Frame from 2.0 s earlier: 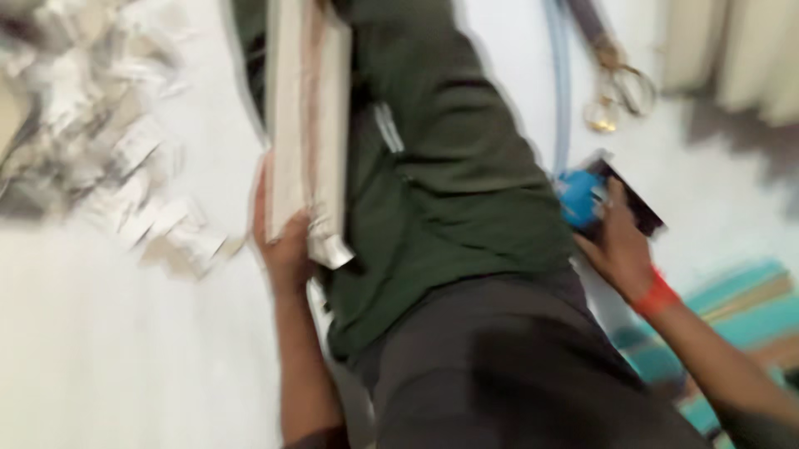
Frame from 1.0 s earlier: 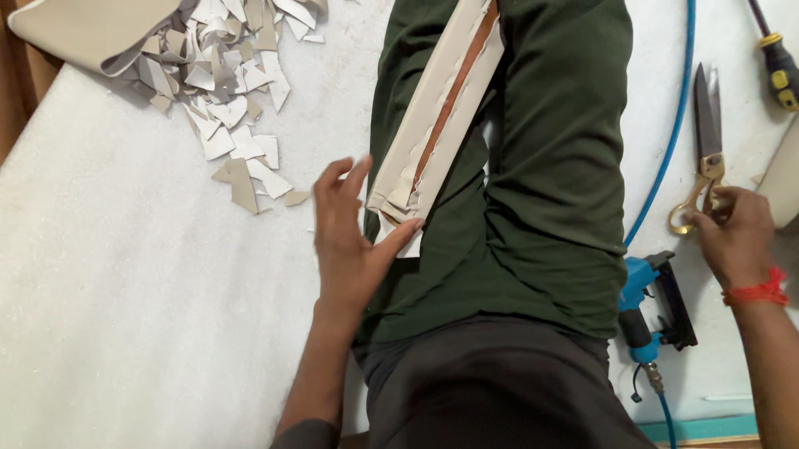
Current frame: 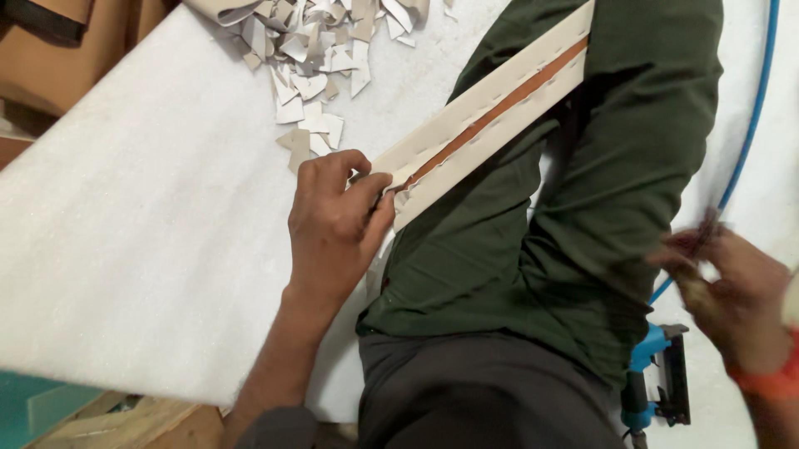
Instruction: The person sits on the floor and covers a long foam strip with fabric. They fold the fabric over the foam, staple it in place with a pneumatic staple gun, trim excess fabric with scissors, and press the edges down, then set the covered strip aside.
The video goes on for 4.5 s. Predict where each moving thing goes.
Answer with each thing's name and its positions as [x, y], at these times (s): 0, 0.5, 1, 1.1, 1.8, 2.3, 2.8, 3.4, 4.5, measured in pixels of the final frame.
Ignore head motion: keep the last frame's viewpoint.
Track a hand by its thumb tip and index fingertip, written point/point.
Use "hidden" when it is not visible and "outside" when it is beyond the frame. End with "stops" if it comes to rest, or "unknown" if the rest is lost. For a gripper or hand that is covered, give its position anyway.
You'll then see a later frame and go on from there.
brass-handled scissors: [705, 249] [532, 144] [511, 146] [511, 146] [495, 147] [489, 151] [493, 150] [498, 159] [513, 164]
left hand: [389, 195]/[386, 181] [378, 174]/[376, 166] [380, 178]/[379, 166] [380, 177]/[379, 167] [377, 175]/[377, 165] [372, 176]/[379, 169] [376, 179]/[380, 170] [363, 217]/[354, 207] [359, 178]/[355, 178]
right hand: [650, 253]/[661, 245] [573, 161]/[598, 137] [557, 150]/[572, 136] [559, 152]/[581, 137] [550, 153]/[557, 132] [544, 156]/[561, 136] [554, 151]/[557, 132] [559, 154]/[561, 135] [562, 175]/[578, 155]

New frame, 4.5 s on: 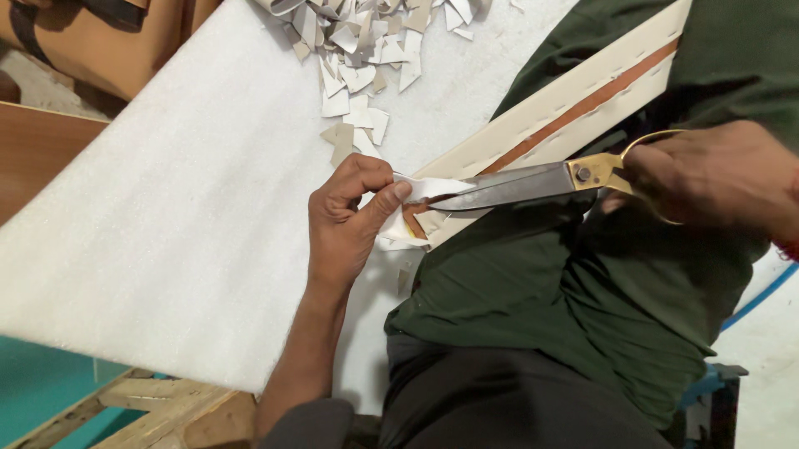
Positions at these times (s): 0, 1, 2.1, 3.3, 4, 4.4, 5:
beige fabric-covered strip: [549, 127] [545, 132] [544, 132] [541, 135] [540, 139] [542, 145] [540, 163]
brass-handled scissors: [569, 176] [611, 172] [581, 159] [576, 196] outside outside [742, 300]
left hand: [407, 191]/[402, 190] [357, 174]/[345, 171] [426, 230]/[424, 222] [392, 212]/[388, 209] [381, 256]/[374, 241] [398, 213]/[434, 174] [419, 208]/[474, 153]
right hand: [625, 194]/[648, 174] [672, 223]/[681, 182] [635, 155]/[629, 121] [647, 202]/[647, 176] outside/[798, 297] [765, 302]/[795, 323] [795, 275]/outside

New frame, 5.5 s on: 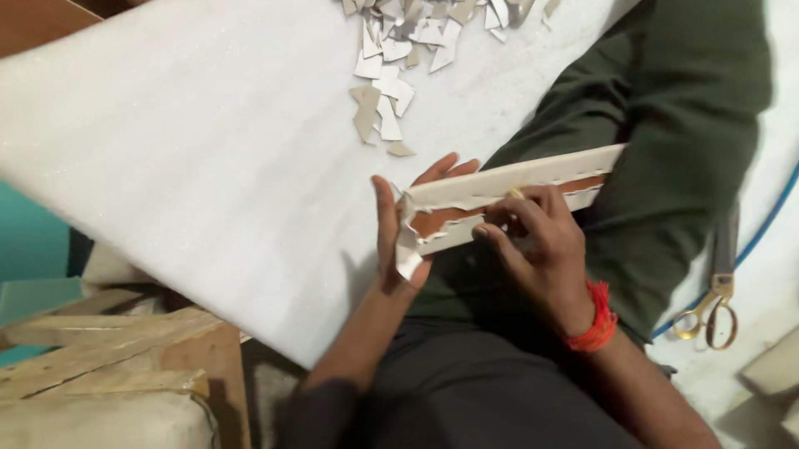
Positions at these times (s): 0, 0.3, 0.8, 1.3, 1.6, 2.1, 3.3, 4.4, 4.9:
beige fabric-covered strip: [506, 197] [502, 197] [540, 116] [540, 119] [537, 118] [532, 118] [544, 115] [536, 122] [538, 123]
left hand: [375, 181]/[449, 162] [435, 265]/[404, 199] [479, 138]/[431, 96] [463, 159]/[425, 107] [463, 160]/[393, 101] [479, 168]/[385, 108] [434, 162]/[428, 157] [440, 170]/[425, 122] [452, 169]/[424, 118]
right hand: [477, 230]/[490, 203] [473, 218]/[471, 219] [501, 92]/[484, 136] [437, 151]/[467, 158] [453, 135]/[467, 163] [441, 145]/[472, 170] [446, 148]/[473, 173] [468, 160]/[484, 191] [476, 158]/[509, 176]

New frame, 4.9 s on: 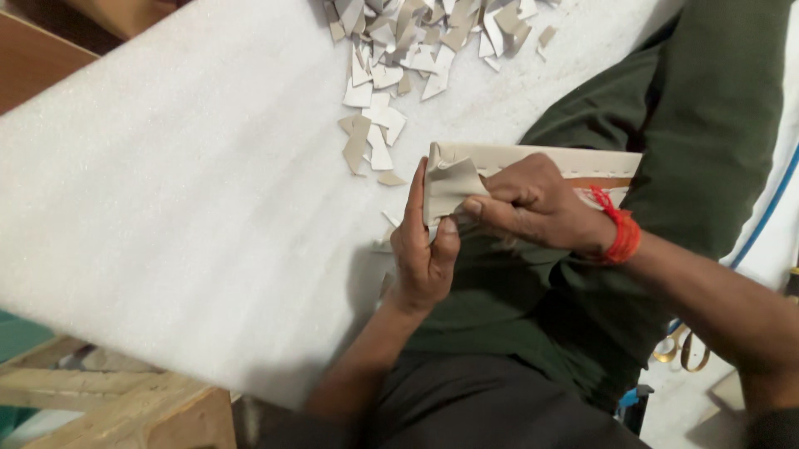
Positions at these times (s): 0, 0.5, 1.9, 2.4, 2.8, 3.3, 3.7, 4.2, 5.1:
beige fabric-covered strip: [534, 178] [534, 184] [530, 195] [527, 191] [525, 193] [524, 193] [524, 192] [529, 202] [533, 198]
blue pneumatic staple gun: [633, 407] [633, 407] [755, 405] [521, 288] [523, 278] [515, 273] [641, 309] [652, 335] [621, 319]
left hand: [446, 217]/[417, 160] [456, 209]/[460, 179] [459, 216]/[434, 159] [467, 210]/[445, 154] [468, 212]/[438, 155] [465, 214]/[427, 156] [470, 218]/[430, 152] [453, 227]/[421, 163] [451, 244]/[401, 183]
right hand: [471, 207]/[502, 223] [472, 223]/[503, 227] [719, 403]/[726, 396] [550, 314]/[524, 239] [556, 306]/[531, 237] [550, 304]/[524, 233] [639, 351]/[630, 309] [670, 358]/[679, 356] [436, 225]/[454, 223]

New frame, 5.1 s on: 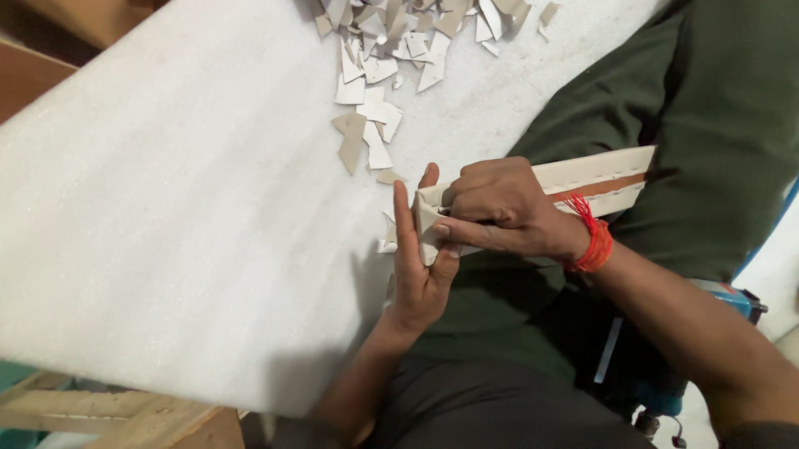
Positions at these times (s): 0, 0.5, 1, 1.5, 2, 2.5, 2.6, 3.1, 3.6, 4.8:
left hand: [454, 248]/[399, 186] [431, 231]/[433, 207] [435, 218]/[437, 204] [441, 214]/[434, 208] [443, 218]/[435, 213] [478, 263]/[432, 198] [490, 268]/[437, 197] [416, 214]/[383, 166] [425, 217]/[418, 186] [430, 200]/[427, 188]
right hand: [437, 231]/[456, 227] [447, 234]/[470, 219] [445, 230]/[456, 212] [455, 231]/[465, 213] [457, 231]/[460, 211] [462, 216]/[469, 208] [465, 219]/[466, 207] [462, 222]/[463, 209] [442, 239]/[462, 208] [444, 207]/[461, 201]

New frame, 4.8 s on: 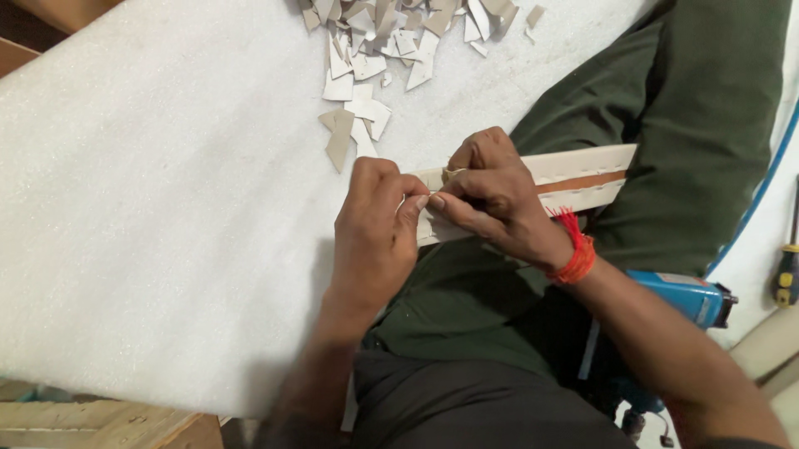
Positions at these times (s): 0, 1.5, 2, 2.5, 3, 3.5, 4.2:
beige fabric-covered strip: [531, 187] [521, 194] [524, 195] [518, 191] [513, 180] [513, 172] [519, 188]
blue pneumatic staple gun: [662, 318] [662, 318] [641, 314] [788, 258] [546, 236] [527, 242] [580, 229]
left hand: [422, 198]/[419, 187] [444, 195]/[453, 174] [457, 190]/[450, 169] [460, 188]/[452, 168] [461, 186]/[448, 162] [460, 181]/[445, 162] [463, 211]/[444, 188]
right hand: [436, 205]/[453, 200] [709, 306]/[768, 300] [636, 346]/[655, 322] [689, 308]/[694, 250] [595, 266]/[560, 197] [579, 264]/[540, 191] [582, 273]/[593, 266]

